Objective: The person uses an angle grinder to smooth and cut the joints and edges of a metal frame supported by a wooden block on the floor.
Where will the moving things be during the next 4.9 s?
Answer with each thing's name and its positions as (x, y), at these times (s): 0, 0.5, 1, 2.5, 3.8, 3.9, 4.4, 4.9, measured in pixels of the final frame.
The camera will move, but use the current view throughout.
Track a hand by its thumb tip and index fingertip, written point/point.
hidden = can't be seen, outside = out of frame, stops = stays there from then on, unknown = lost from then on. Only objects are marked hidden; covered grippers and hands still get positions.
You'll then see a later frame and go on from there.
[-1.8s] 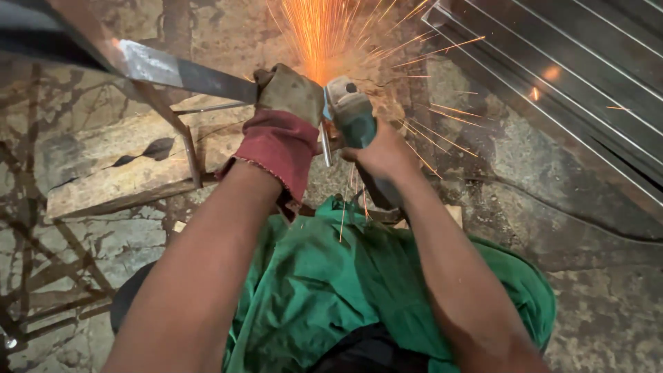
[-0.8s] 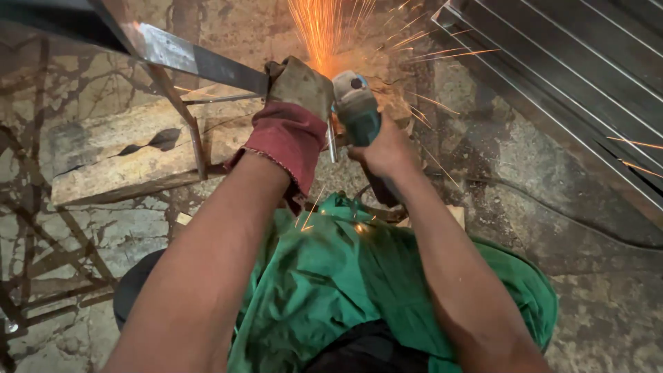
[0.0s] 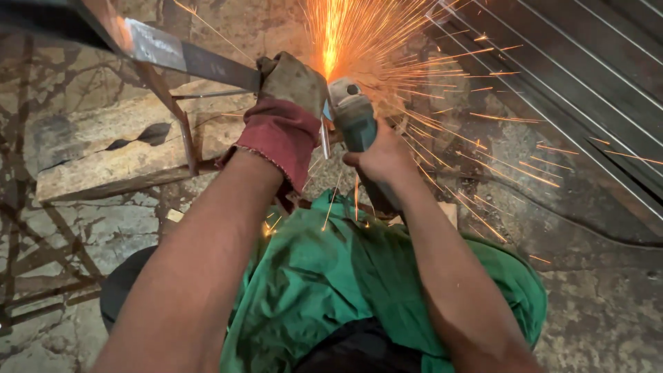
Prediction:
teal angle grinder: (358, 131) (362, 119) (362, 128) (372, 136) (358, 122) (355, 122) stops
welded metal frame: (159, 48) (155, 56) (157, 53) (158, 65) (147, 50) (147, 47) (142, 44) (144, 40)
right hand: (346, 160)/(377, 118) (347, 146)/(372, 120) (345, 150)/(363, 127) (358, 161)/(368, 143) (345, 151)/(376, 115) (344, 150)/(376, 115) (343, 156)/(379, 114) (344, 157)/(378, 115)

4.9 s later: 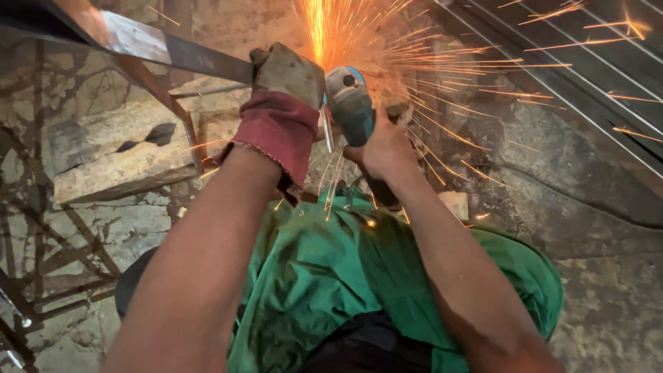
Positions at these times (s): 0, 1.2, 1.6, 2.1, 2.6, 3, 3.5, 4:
teal angle grinder: (356, 122) (358, 111) (358, 108) (360, 114) (360, 120) (360, 109) (363, 108) (368, 111)
welded metal frame: (140, 40) (155, 57) (147, 55) (137, 56) (131, 54) (127, 63) (123, 73) (133, 75)
right hand: (346, 153)/(381, 109) (341, 145)/(374, 107) (346, 141)/(376, 108) (349, 145)/(373, 106) (351, 151)/(378, 108) (351, 138)/(380, 100) (353, 139)/(376, 105) (357, 142)/(380, 110)

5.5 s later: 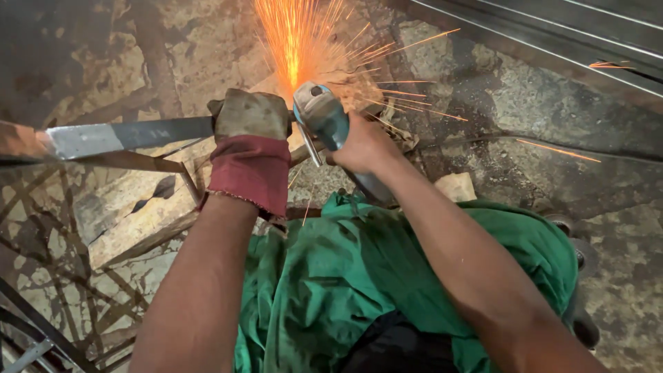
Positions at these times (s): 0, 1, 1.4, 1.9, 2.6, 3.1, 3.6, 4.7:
welded metal frame: (88, 140) (93, 128) (90, 132) (93, 131) (92, 131) (96, 122) (102, 132) (97, 152)
left hand: (275, 145)/(270, 145) (279, 119)/(269, 116) (270, 117)/(267, 116) (272, 144)/(270, 136) (271, 147)/(270, 138) (274, 144)/(272, 134) (277, 167)/(274, 156) (269, 125)/(266, 125)

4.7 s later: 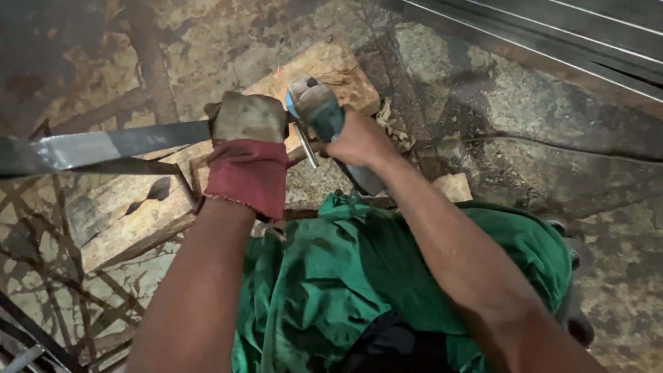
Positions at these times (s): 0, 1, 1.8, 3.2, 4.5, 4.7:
welded metal frame: (84, 149) (85, 145) (89, 141) (95, 126) (95, 117) (91, 121)
left hand: (267, 125)/(263, 124) (269, 162)/(266, 160) (269, 119)/(263, 118) (272, 114)/(269, 114) (277, 117)/(273, 114) (276, 120)/(272, 117)
right hand: (325, 152)/(336, 123) (324, 158)/(342, 111) (328, 155)/(343, 119) (334, 161)/(351, 122) (332, 157)/(349, 115) (335, 161)/(352, 115)

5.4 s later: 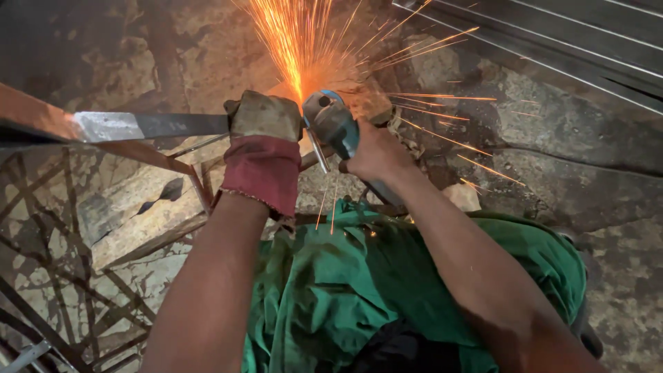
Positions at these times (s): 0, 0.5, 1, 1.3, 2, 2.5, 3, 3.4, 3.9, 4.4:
teal angle grinder: (343, 136) (345, 136) (345, 134) (350, 130) (349, 149) (339, 131) (340, 130) (352, 145) (347, 168) (368, 142)
welded metal frame: (111, 126) (114, 126) (118, 121) (117, 134) (122, 140) (115, 124) (112, 128) (124, 103) (134, 88) (143, 100)
left hand: (288, 142)/(287, 136) (287, 127)/(283, 124) (287, 127)/(285, 125) (277, 190)/(279, 178) (285, 132)/(281, 131) (286, 148)/(286, 135) (283, 137)/(281, 133) (278, 132)/(276, 126) (283, 120)/(277, 117) (292, 120)/(287, 118)
right hand: (344, 167)/(361, 128) (344, 168)/(362, 129) (343, 167)/(363, 128) (346, 160)/(367, 116) (341, 178)/(352, 149) (329, 164)/(352, 120) (336, 159)/(350, 124) (347, 174)/(362, 139) (345, 197)/(351, 166) (359, 170)/(374, 133)

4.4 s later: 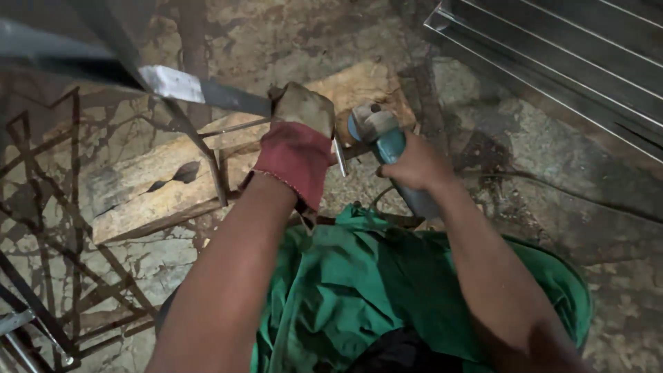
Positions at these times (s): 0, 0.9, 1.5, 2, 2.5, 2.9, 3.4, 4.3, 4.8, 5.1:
teal angle grinder: (391, 146) (358, 133) (362, 134) (361, 133) (368, 143) (360, 171) (391, 138) (360, 136) stops
welded metal frame: (177, 85) (164, 118) (161, 109) (159, 114) (155, 108) (156, 98) (144, 106) (140, 125) (145, 119) (142, 128)
left hand: (318, 118)/(313, 116) (305, 183)/(307, 163) (301, 189)/(302, 165) (300, 179)/(302, 163) (311, 127)/(304, 123) (309, 126)/(306, 121) (306, 125)/(300, 124) (302, 126)/(296, 126) (307, 147)/(304, 141) (301, 171)/(303, 160)
right hand: (380, 172)/(396, 137) (352, 161)/(373, 128) (352, 163)/(374, 132) (354, 165)/(377, 132) (362, 170)/(379, 129) (358, 196)/(366, 164) (383, 165)/(405, 134) (356, 166)/(376, 135) (350, 163)/(378, 130) (346, 161)/(373, 134)

